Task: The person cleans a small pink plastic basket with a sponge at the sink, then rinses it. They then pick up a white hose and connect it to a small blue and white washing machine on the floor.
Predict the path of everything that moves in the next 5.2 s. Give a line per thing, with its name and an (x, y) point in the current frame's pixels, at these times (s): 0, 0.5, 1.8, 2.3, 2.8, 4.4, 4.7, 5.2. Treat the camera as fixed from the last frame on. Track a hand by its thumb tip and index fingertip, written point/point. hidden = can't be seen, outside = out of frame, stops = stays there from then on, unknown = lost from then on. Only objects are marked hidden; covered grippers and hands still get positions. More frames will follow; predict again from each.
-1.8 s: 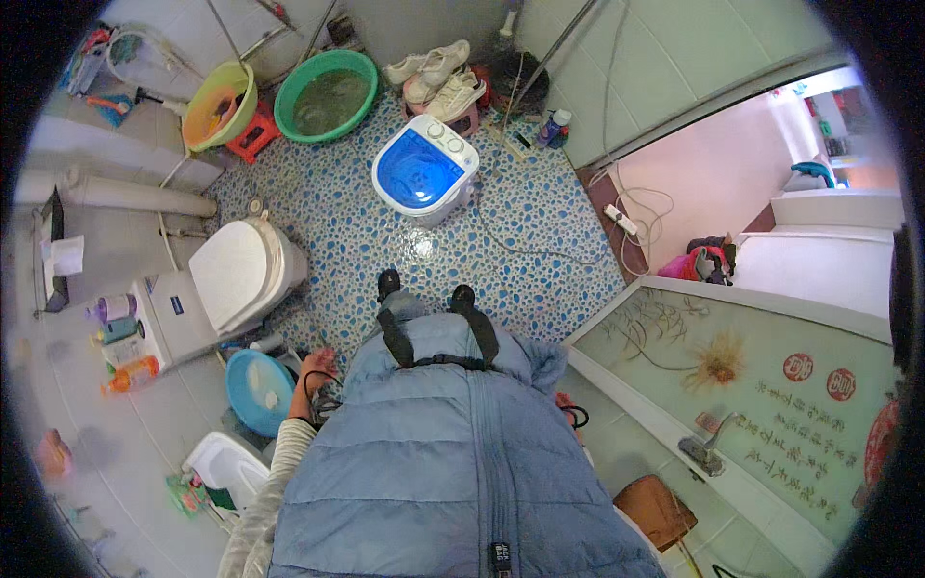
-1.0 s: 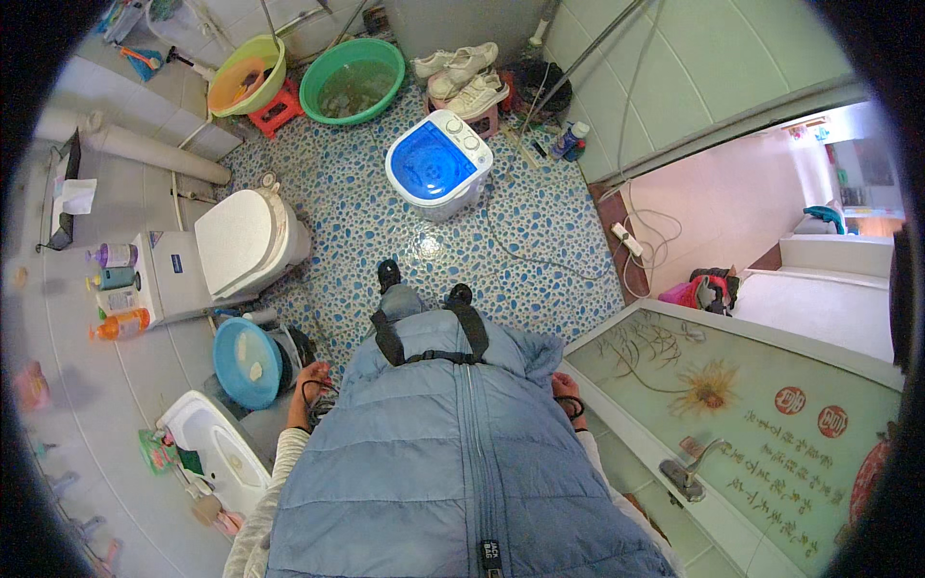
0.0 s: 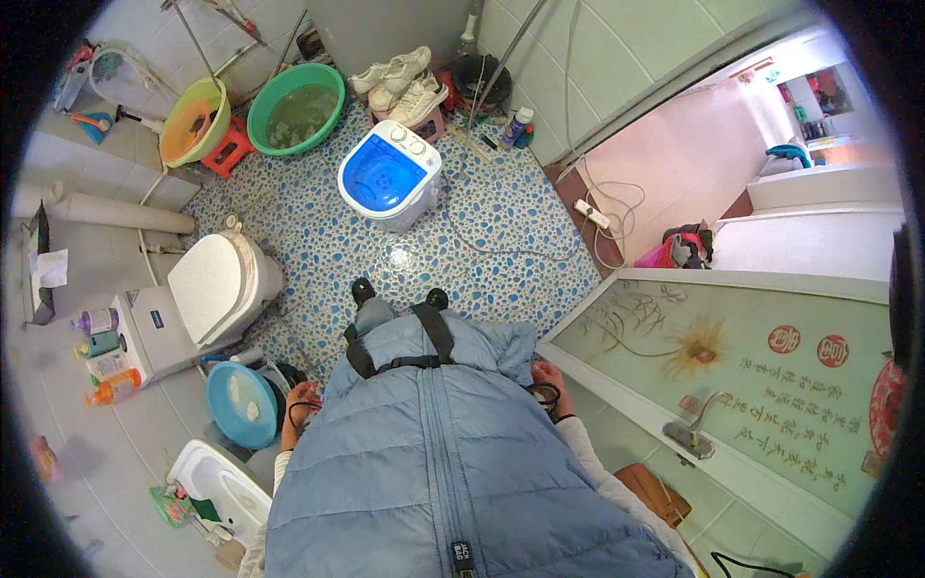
left hand: (310, 384)/(314, 382) (309, 382)/(314, 383) (321, 384)/(323, 386) (324, 385)/(329, 388) (327, 385)/(331, 386) (311, 367)/(308, 376) (301, 359)/(301, 367) (300, 358)/(305, 365)

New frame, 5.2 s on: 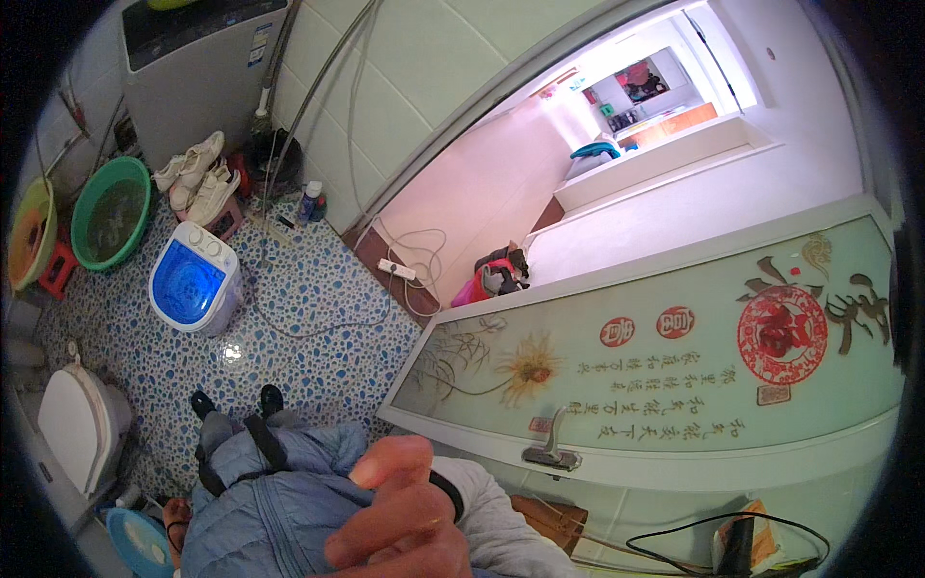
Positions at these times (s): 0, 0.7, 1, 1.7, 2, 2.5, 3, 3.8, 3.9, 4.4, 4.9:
left hand: (170, 492)/(177, 498) (171, 501)/(176, 498) (179, 509)/(183, 507) unknown
right hand: outside (362, 499)/(345, 488) (376, 362)/(365, 339) (366, 331)/(364, 352) (404, 328)/(346, 318) (392, 332)/(331, 323) (386, 333)/(326, 326) (390, 330)/(330, 321) (387, 329)/(329, 319) (386, 322)/(330, 314) (382, 322)/(329, 310)

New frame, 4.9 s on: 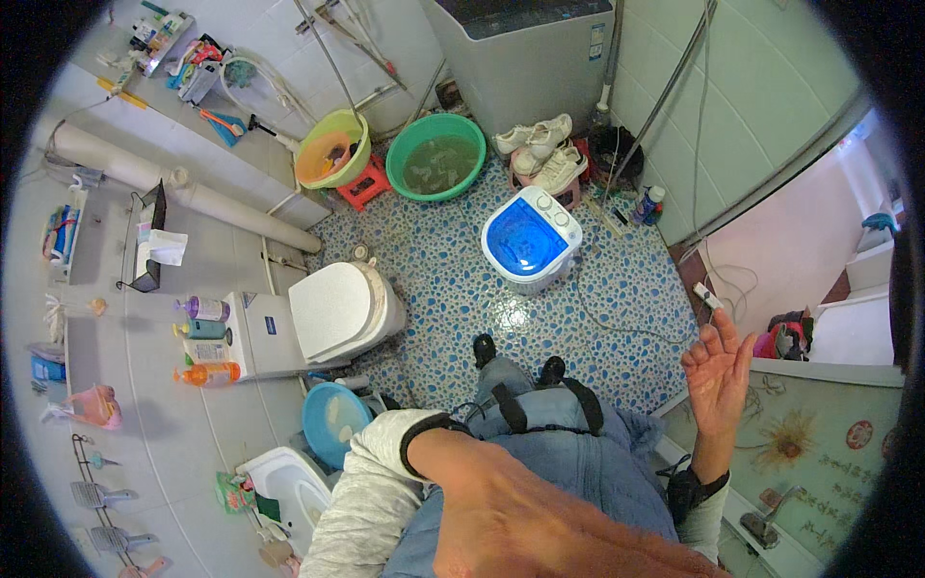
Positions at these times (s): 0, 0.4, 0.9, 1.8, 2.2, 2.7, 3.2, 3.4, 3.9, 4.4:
left hand: outside (568, 481)/(616, 428) (496, 278)/(520, 297) (512, 264)/(556, 269) (473, 253)/(586, 261) (546, 323)/(582, 305) (537, 320)/(561, 332) (539, 316)/(559, 322) (440, 283)/(443, 288) (402, 392)/(408, 394)

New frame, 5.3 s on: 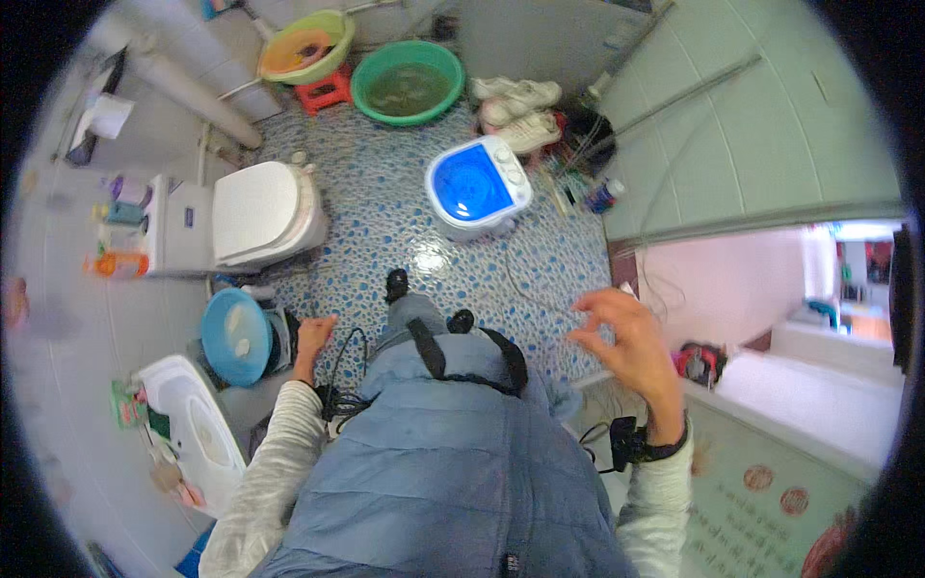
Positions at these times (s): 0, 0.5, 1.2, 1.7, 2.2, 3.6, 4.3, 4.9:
left hand: (332, 317)/(327, 336) (315, 345)/(320, 342) (229, 447)/(226, 445) (237, 439)/(230, 443) (241, 411)/(240, 405) (184, 426)/(199, 417) (215, 441)/(214, 433) (197, 487)/(188, 508)
right hand: (579, 340)/(589, 322) (591, 364)/(599, 348) (520, 245)/(538, 245) (417, 265)/(448, 270) (258, 251)/(260, 241) (198, 430)/(200, 437) (222, 432)/(226, 437) (212, 446)/(211, 446)

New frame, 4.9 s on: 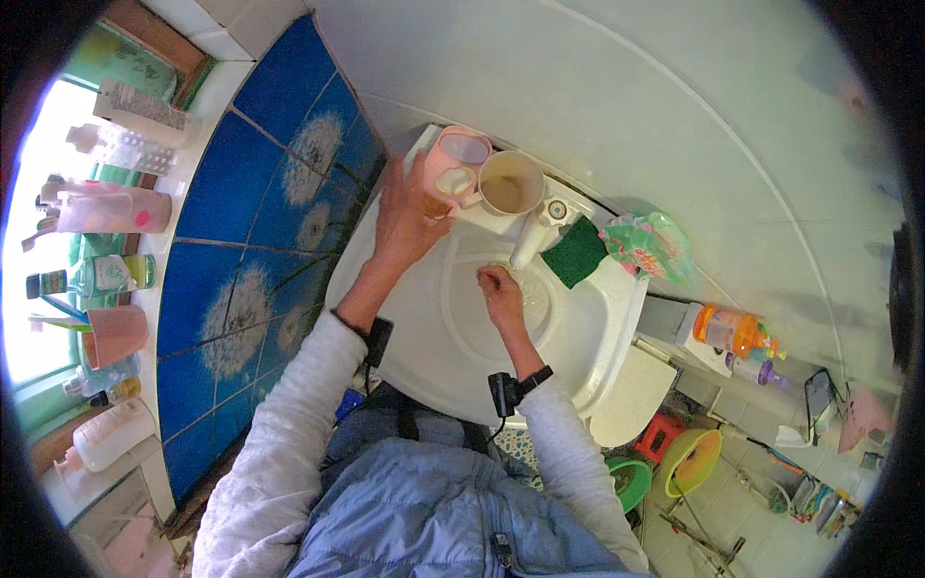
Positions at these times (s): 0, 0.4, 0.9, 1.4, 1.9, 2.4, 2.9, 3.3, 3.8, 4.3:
pink two-compartment soap tray: (458, 165) (464, 162) (373, 168) (449, 173) stops
small pink plastic basket: (435, 214) (435, 205) (435, 194) (508, 312) (482, 298) (505, 298) (493, 288) (486, 302) (483, 299) (481, 296)
orange oval sponge: (435, 208) (435, 201) (435, 193) (508, 311) (482, 296) (506, 297) (500, 290) (505, 302) (549, 329) (595, 346)
left hand: (442, 216)/(420, 158) (465, 202)/(450, 141) (384, 206)/(349, 150) (450, 210)/(432, 151) (450, 281)/(448, 263) (483, 283)/(484, 283) (483, 294)/(479, 285) (476, 290)/(472, 288) (456, 285)/(460, 285) (455, 279)/(460, 278)
right hand: (481, 279)/(481, 268) (450, 225)/(447, 217) (441, 221)/(442, 217) (525, 331)/(522, 324) (507, 296)/(507, 284) (525, 309)/(527, 289) (490, 312)/(496, 302) (511, 312)/(513, 305) (574, 331)/(563, 316) (613, 348)/(610, 340)

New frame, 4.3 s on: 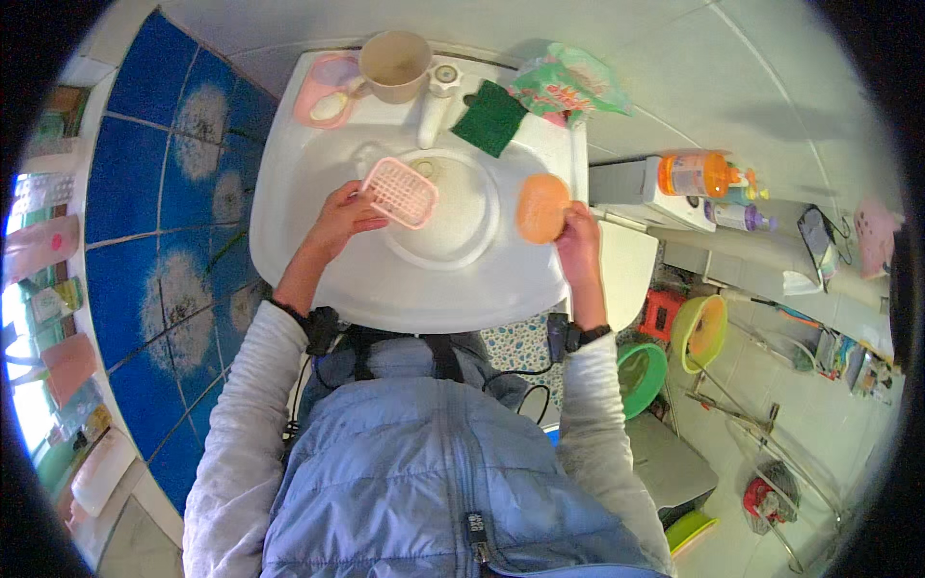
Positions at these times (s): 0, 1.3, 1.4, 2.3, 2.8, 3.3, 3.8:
small pink plastic basket: (400, 192) (379, 212) (377, 212) (269, 180) (263, 213) stops
orange oval sponge: (543, 208) (485, 296) (463, 297) (401, 283) (353, 188) (357, 186) (360, 233)
left hand: (373, 189)/(380, 188) (349, 210)/(358, 207) (347, 212)/(356, 208) (233, 202)/(242, 190) (229, 236)/(236, 223) stops
right hand: (569, 210)/(564, 203) (487, 323)/(481, 290) (462, 328)/(454, 296) (402, 316)/(388, 288) (334, 225)/(343, 199) (352, 208)/(345, 191) (378, 234)/(369, 210)

